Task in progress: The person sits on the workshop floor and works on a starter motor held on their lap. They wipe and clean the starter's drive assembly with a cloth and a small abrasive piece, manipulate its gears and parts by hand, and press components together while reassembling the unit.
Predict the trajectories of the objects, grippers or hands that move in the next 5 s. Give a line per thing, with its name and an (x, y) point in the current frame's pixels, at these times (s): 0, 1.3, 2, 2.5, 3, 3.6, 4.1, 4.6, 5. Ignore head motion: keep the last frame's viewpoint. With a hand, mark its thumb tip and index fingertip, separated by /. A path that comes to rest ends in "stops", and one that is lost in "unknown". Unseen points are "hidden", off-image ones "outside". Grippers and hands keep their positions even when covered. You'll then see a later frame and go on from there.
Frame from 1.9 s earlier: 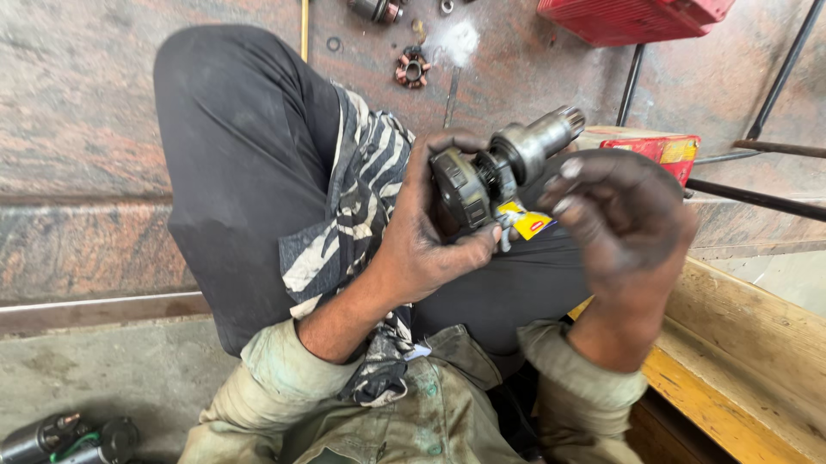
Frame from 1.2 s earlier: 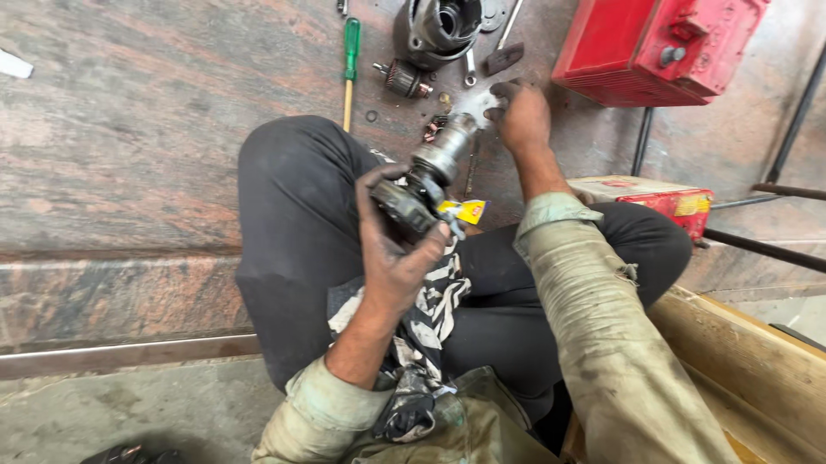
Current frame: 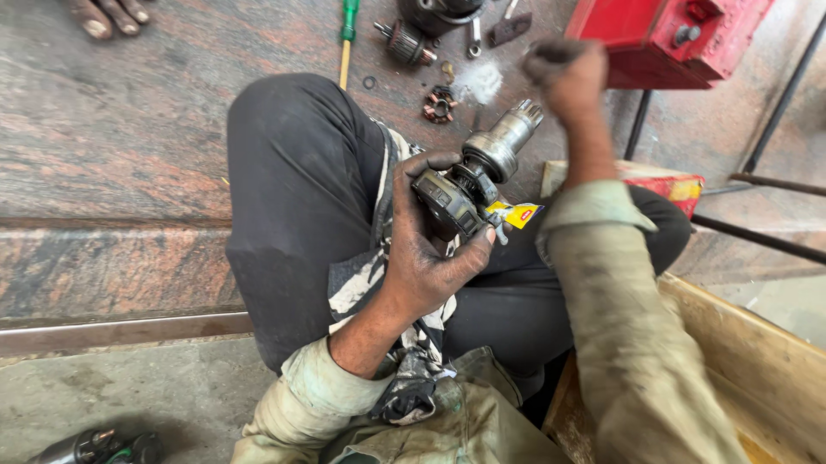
metal starter drive assembly: (475, 174) (546, 241) (544, 237) (542, 232) (537, 233) (532, 245) (532, 246) (513, 248) (505, 245)
small yellow packet: (518, 214) (575, 293) (573, 288) (572, 288) (574, 291) (548, 298) (547, 297) (550, 303) (541, 296)
left hand: (488, 236)/(451, 164) (551, 318)/(510, 228) (550, 318)/(509, 225) (547, 313)/(503, 219) (535, 313)/(505, 216) (516, 322)/(504, 217) (519, 317)/(504, 226) (508, 318)/(483, 224) (498, 313)/(477, 218)
right hand: (507, 37)/(511, 23) (575, 287)/(602, 290) (575, 283)/(608, 288) (579, 285)/(601, 283) (612, 304)/(624, 267) (559, 294)/(573, 281) (558, 296)/(568, 282) (558, 332)/(615, 286) (542, 315)/(576, 260)

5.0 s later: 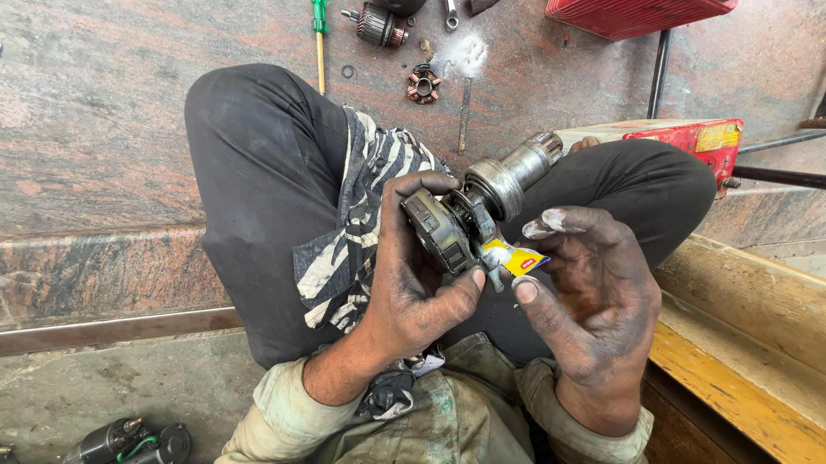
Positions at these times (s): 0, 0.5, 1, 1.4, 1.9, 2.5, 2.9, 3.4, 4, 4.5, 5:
metal starter drive assembly: (474, 208) (476, 207) (474, 206) (465, 172) (471, 171) (477, 175) (482, 175) (487, 179) stops
small yellow packet: (519, 260) (518, 256) (519, 259) (501, 219) (498, 219) (495, 223) (496, 222) (499, 225) (500, 233) stops
left hand: (471, 282)/(443, 183) (475, 281)/(442, 189) (472, 280)/(441, 189) (466, 231)/(435, 151) (465, 233)/(444, 155) (469, 241)/(446, 156) (471, 241)/(451, 155) (471, 246)/(452, 155) (476, 253)/(449, 151) (482, 248)/(450, 148) (476, 248)/(456, 153)
right hand: (522, 282)/(558, 217) (526, 263)/(556, 210) (571, 250)/(575, 227) (572, 210)/(560, 180) (512, 222)/(519, 204) (508, 222)/(516, 213) (507, 227)/(514, 216) (508, 230)/(523, 218) (511, 233)/(520, 220) stops

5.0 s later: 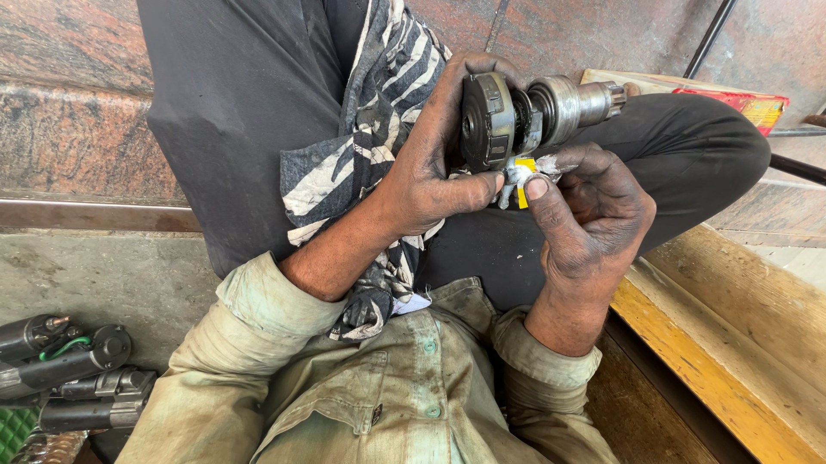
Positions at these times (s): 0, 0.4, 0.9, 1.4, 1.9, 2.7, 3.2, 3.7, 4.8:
small yellow packet: (524, 180) (522, 179) (518, 180) (520, 182) (518, 192) (523, 191) (526, 189) (529, 191) (439, 35)
right hand: (538, 182)/(550, 168) (536, 180)/(550, 167) (534, 181)/(546, 171) (534, 181)/(546, 176) (534, 188)/(543, 182) (538, 186)/(544, 178) (536, 187)/(550, 181) (534, 186)/(550, 184) (529, 202)/(539, 173)

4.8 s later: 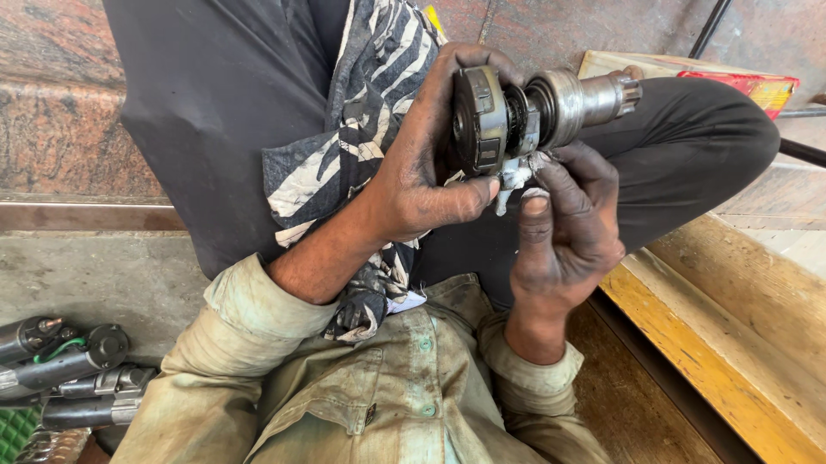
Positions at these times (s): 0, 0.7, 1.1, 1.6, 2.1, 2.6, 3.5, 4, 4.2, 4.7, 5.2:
metal starter drive assembly: (532, 113) (533, 123) (543, 144) (539, 145) (518, 121) (509, 113) outside outside (478, 26) (489, 120) (540, 114)
left hand: (486, 197)/(489, 67) (495, 204)/(495, 79) (489, 227)/(502, 95) (482, 222)/(506, 93) (469, 204)/(488, 77) (476, 185)/(482, 76) outside outside (439, 10)/(470, 22) (480, 68)/(488, 65) (513, 103)/(511, 52)
right hand: (526, 196)/(537, 165) (515, 210)/(533, 180) (526, 226)/(533, 206) (578, 226)/(555, 200) (556, 182)/(567, 163) (536, 208)/(554, 192) (458, 107)/(462, 95) (668, 143)/(726, 143) (648, 165)/(691, 144) (501, 91)/(498, 53) (578, 72)/(567, 45)

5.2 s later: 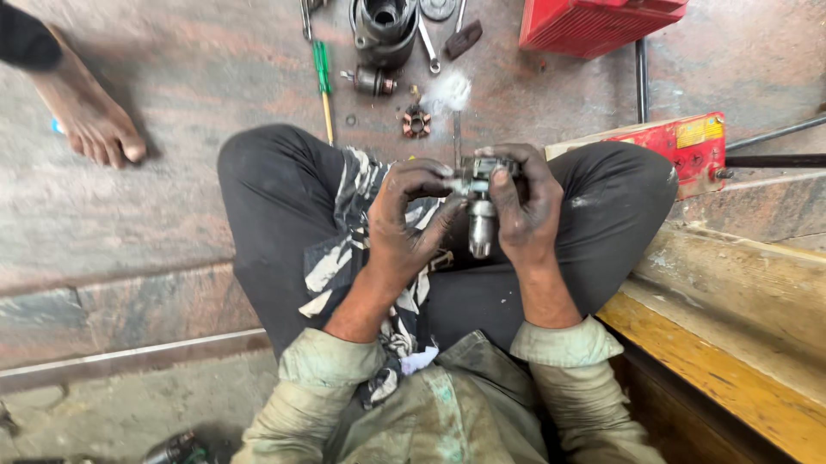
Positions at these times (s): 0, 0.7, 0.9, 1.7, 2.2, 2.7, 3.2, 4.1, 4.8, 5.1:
metal starter drive assembly: (484, 200) (480, 213) (486, 213) (494, 199) (460, 186) (466, 204) (466, 210) (590, 321) (483, 335) (448, 314)
black and white striped cloth: (361, 251) (361, 251) (361, 251) (361, 251) (361, 251) (361, 251) (361, 251) (391, 264) (368, 362) (368, 362)
left hand: (465, 198)/(440, 171) (465, 211)/(441, 184) (471, 213)/(445, 194) (478, 201)/(454, 204) (433, 171)/(437, 162) (450, 177)/(454, 168) (454, 170)/(460, 171) (383, 280)/(376, 262) (392, 341)/(379, 294) (422, 314)/(405, 281)
right hand: (493, 167)/(489, 153) (497, 190)/(497, 171) (502, 180)/(502, 170) (534, 172)/(514, 161) (487, 177)/(491, 156) (471, 194)/(483, 169) (487, 197)/(487, 179) (674, 319)/(598, 280) (491, 302)/(468, 285) (428, 269)/(426, 254)

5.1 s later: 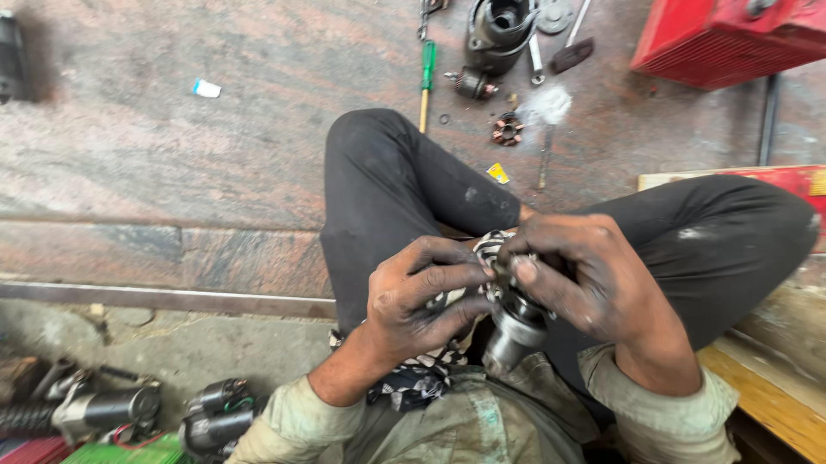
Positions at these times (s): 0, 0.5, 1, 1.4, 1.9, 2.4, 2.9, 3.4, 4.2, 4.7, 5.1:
metal starter drive assembly: (520, 320) (444, 296) (439, 293) (451, 301) (431, 285) (435, 291) (435, 291) (435, 291) (446, 277) (413, 297) (416, 293)
black and white striped cloth: (426, 354) (426, 354) (421, 355) (413, 333) (425, 337) (429, 335) (418, 340) (419, 343) (425, 348) (426, 337) (436, 330)
left hand: (497, 311)/(488, 274) (379, 276)/(358, 251) (399, 347)/(393, 351) (368, 311)/(379, 289) (403, 318)/(397, 280) (412, 317)/(396, 296) (365, 340)/(383, 305) (396, 309)/(386, 302) (465, 296)/(454, 261) (378, 300)/(393, 262) (400, 301)/(396, 270)
right hand: (516, 265)/(512, 252) (418, 263)/(421, 260) (407, 263)/(410, 255) (420, 266)/(417, 260) (412, 295)/(399, 257) (503, 273)/(508, 261) (523, 320)/(528, 313) (478, 301)/(483, 302) (471, 292)/(476, 274) (477, 292)/(474, 277) (575, 81)/(577, 80)

